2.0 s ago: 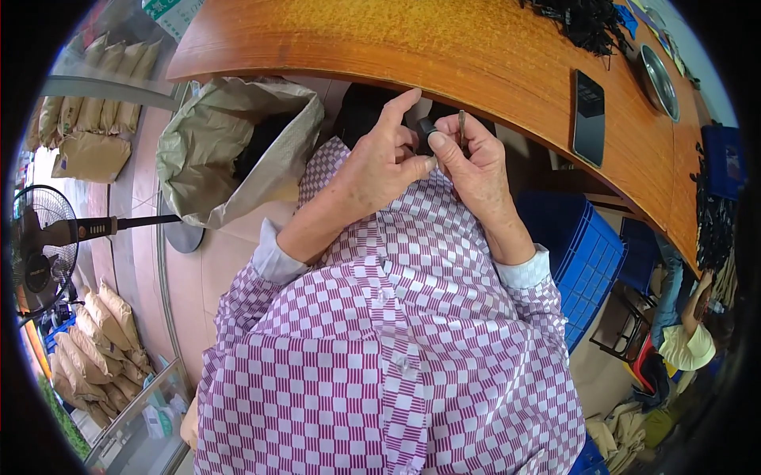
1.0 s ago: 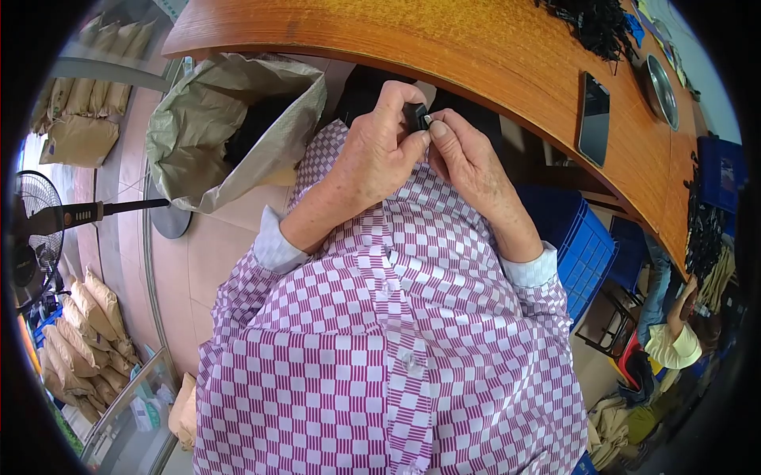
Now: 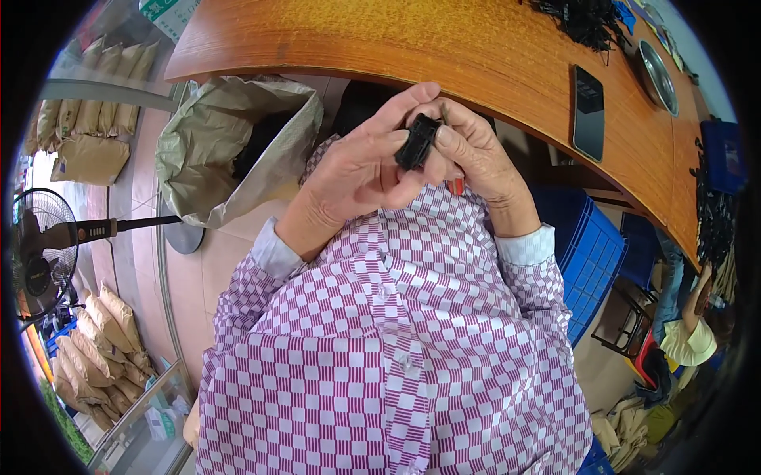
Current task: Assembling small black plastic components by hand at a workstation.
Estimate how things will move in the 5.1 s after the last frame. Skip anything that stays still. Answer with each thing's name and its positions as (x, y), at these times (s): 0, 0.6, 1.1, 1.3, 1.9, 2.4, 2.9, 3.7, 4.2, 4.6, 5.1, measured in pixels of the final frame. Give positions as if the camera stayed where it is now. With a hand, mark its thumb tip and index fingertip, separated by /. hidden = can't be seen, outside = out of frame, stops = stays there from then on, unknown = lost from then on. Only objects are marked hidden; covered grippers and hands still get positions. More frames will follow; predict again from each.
red-handled metal trimming knife: (455, 178) (427, 169) (442, 180) (436, 161) (392, 155) (404, 167) (409, 192) (416, 160) (360, 71) (407, 48) (466, 26)
small black plastic part: (417, 141) (395, 111) (413, 105) (400, 96) (359, 94) (375, 100) (372, 112) (384, 95) (354, 69) hidden hidden
small black plastic part: hidden hidden hidden hidden hidden hidden hidden hidden hidden outside (426, 8)
left hand: (403, 129)/(436, 94) (397, 131)/(400, 88) (394, 123)/(396, 84) (390, 113)/(391, 77) (357, 111)/(361, 76) (373, 120)/(376, 81) (363, 124)/(370, 89) (380, 111)/(384, 78) (343, 75)/(348, 50) (250, 104)/(249, 76) outside
right hand: (437, 124)/(412, 122) (413, 115)/(391, 111) (415, 114)/(406, 98) (405, 103)/(391, 92) (377, 100)/(356, 101) (385, 108)/(367, 116) (374, 120)/(357, 116) (394, 101)/(371, 100) (362, 71)/(354, 63) outside (450, 25)/(442, 38)

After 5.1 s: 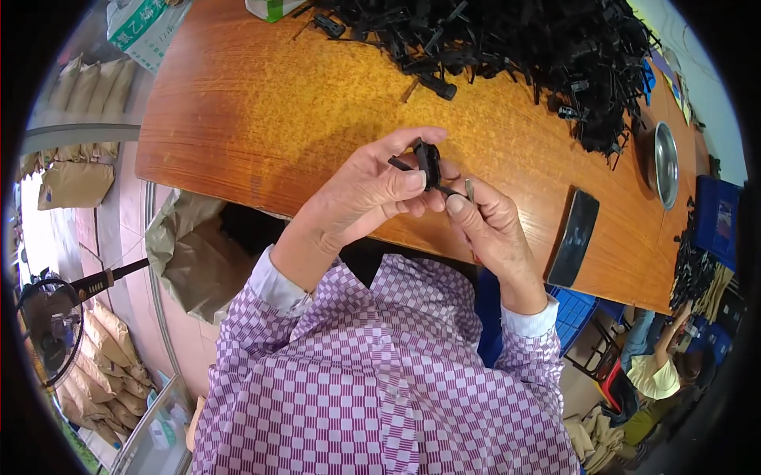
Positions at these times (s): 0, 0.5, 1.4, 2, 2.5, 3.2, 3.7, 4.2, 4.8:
red-handled metal trimming knife: (470, 195) (447, 209) (484, 210) (497, 203) (481, 236) (448, 232) (455, 255) hidden hidden
small black plastic part: (428, 164) (425, 191) (430, 162) (467, 198) (446, 194) (441, 182) (433, 181) (382, 207) (409, 222)
small black plastic part: (436, 85) (436, 85) (436, 85) (436, 85) (436, 85) (436, 85) (436, 85) (446, 85) (457, 189)
left hand: (422, 174)/(438, 131) (440, 209)/(438, 183) (432, 165)/(443, 123) (465, 218)/(482, 182) (448, 215)/(462, 172) (434, 195)/(451, 158) (421, 191)/(439, 162) (380, 166)/(394, 174) (435, 165)/(460, 177)
right hand: (451, 197)/(439, 203) (458, 212)/(451, 197) (471, 190)/(461, 173) (468, 207)/(467, 201) (470, 204)/(453, 184) (450, 191)/(429, 170) (438, 187)/(414, 181) (456, 106)/(472, 88) (473, 199)/(469, 171)

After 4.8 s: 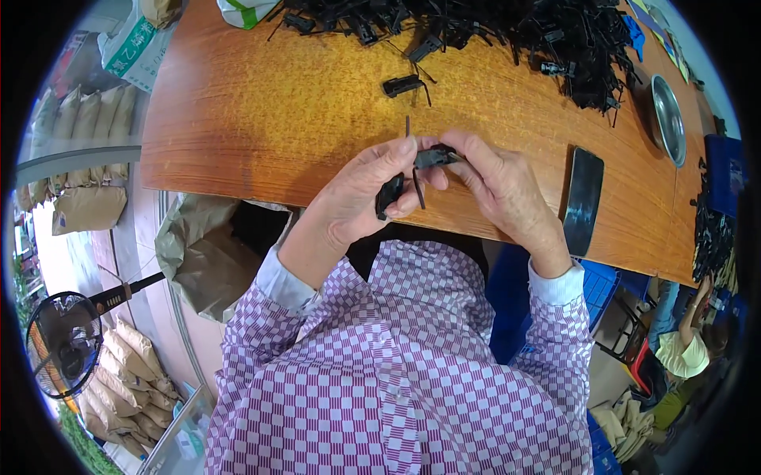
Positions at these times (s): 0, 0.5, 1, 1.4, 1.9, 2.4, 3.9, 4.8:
red-handled metal trimming knife: hidden (463, 201) (455, 193) (433, 213) (453, 199) (474, 183) hidden (440, 148)
small black plastic part: (389, 196) (400, 232) (383, 199) (391, 203) (387, 202) (384, 202) hidden hidden
small black plastic part: (435, 157) (444, 201) (427, 177) (420, 171) (418, 147) (408, 145) (304, 192) hidden
small black plastic part: (402, 85) (402, 85) (402, 85) (402, 85) (402, 85) (402, 85) (402, 85) (412, 171)
left hand: (405, 134)/(438, 145) (418, 189)/(448, 173) (426, 193)/(431, 163) (421, 187)/(431, 153) (415, 175)/(431, 148) (399, 144)/(411, 117) (319, 192)/(311, 176) (428, 200)/(425, 137)
right hand: (457, 167)/(446, 138) (458, 200)/(447, 172) (451, 198)/(447, 160) (436, 180)/(417, 163) (428, 177)/(412, 158) (452, 169)/(444, 156) (382, 171)/(388, 161) (423, 159)/(416, 158)

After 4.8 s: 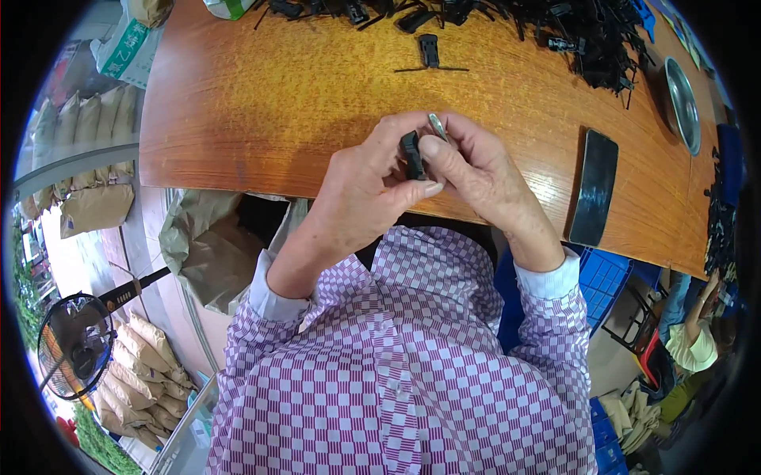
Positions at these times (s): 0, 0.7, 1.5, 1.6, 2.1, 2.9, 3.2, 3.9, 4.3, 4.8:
red-handled metal trimming knife: (440, 131) (414, 151) (407, 149) (409, 149) (446, 131) (471, 155) (435, 126) (413, 189) (425, 180) (439, 169)
small black plastic part: (413, 156) (402, 148) (398, 145) (399, 147) (400, 124) (430, 158) (410, 146) (400, 134) (371, 150) (391, 175)
small black plastic part: (428, 50) (428, 50) (428, 50) (428, 50) (428, 50) (428, 50) (428, 50) (428, 50) (428, 50) (426, 108)
left hand: (429, 187)/(424, 119) (410, 159)/(411, 132) (406, 158)/(405, 134) (407, 156)/(406, 136) (410, 129)/(413, 94) (435, 176)/(454, 134) (406, 161)/(416, 119) (386, 146)/(392, 107) (375, 137)/(387, 128) (405, 115)/(422, 104)
right hand: (421, 144)/(415, 142) (416, 160)/(415, 159) (410, 158)/(409, 161) (411, 159)/(412, 160) (440, 138)/(426, 139) (437, 160)/(431, 140) (415, 146)/(407, 127) (397, 140)/(379, 123) (441, 91)/(446, 71) (444, 140)/(445, 128)

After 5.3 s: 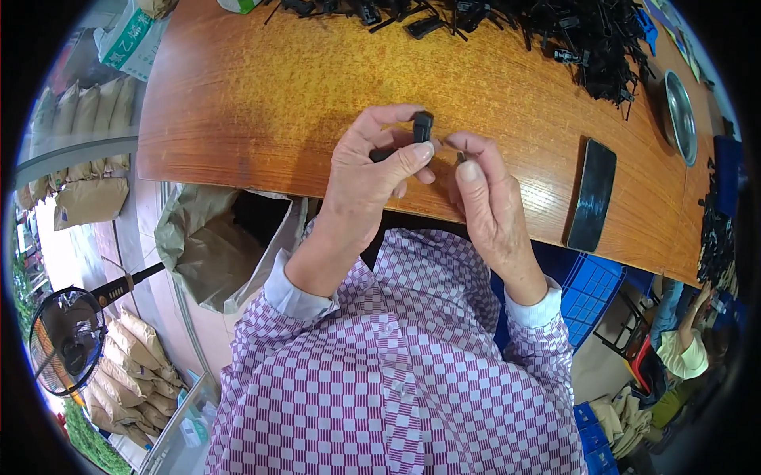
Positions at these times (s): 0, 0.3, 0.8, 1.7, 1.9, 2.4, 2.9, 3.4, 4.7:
red-handled metal trimming knife: (461, 160) (426, 149) (410, 144) (491, 156) (491, 160) (416, 156) (351, 146) hidden (423, 146)
small black plastic part: (382, 156) (380, 164) (380, 173) (399, 182) (403, 172) (377, 174) (326, 171) hidden hidden
small black plastic part: (422, 128) (417, 138) (404, 142) (446, 148) (449, 156) (398, 151) (335, 149) hidden hidden
small black plastic part: (423, 26) (423, 26) (423, 26) (423, 26) (423, 26) (423, 26) (423, 26) (419, 33) (411, 140)
left hand: (424, 149)/(418, 112) (420, 159)/(416, 115) (401, 152)/(407, 120) (439, 150)/(447, 111) (445, 168)/(454, 124) (401, 168)/(400, 135) (342, 162)/(331, 140) (231, 209)/(211, 182) (424, 153)/(412, 131)
right hand: (452, 166)/(448, 144) (432, 148)/(417, 130) (410, 149)/(399, 128) (468, 140)/(455, 132) (464, 156)/(456, 147) (420, 164)/(414, 171) (355, 159)/(356, 151) (429, 40)/(431, 18) (430, 153)/(425, 159)

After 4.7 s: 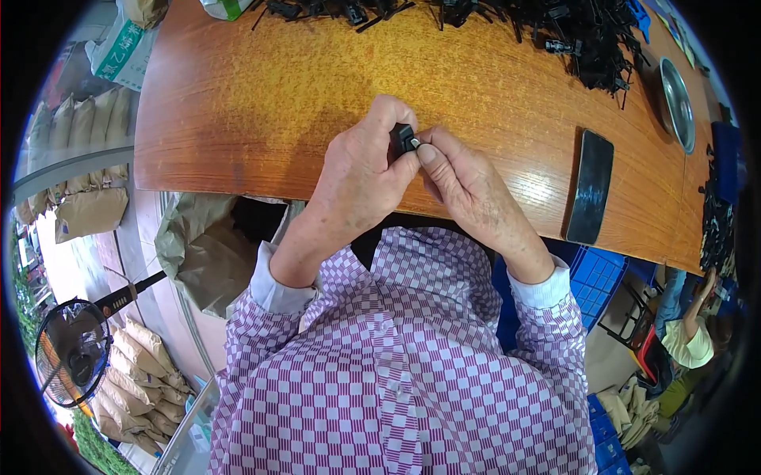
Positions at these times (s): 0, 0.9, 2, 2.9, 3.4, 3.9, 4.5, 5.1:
red-handled metal trimming knife: (416, 144) (460, 138) (440, 192) (444, 100) (444, 59) (461, 125) (427, 146) (411, 132)
small black plastic part: (403, 139) (384, 114) (413, 125) (336, 146) (356, 141) (413, 169) (394, 162) hidden
small black plastic part: hidden hidden hidden outside (415, 85) (440, 161) (411, 141) (400, 134)
left hand: (417, 151)/(404, 129) (385, 121)/(394, 79) (414, 143)/(419, 99) (338, 135)/(350, 118) (398, 141)/(379, 89) (441, 185)/(447, 110) (420, 162)/(419, 126) (407, 142)/(398, 111)
right hand: (423, 150)/(419, 157) (431, 126)/(420, 112) (434, 135)/(408, 119) (378, 8)/outside (419, 67)/(421, 72) (437, 136)/(428, 136) (432, 153)/(426, 159) (409, 142)/(404, 146)

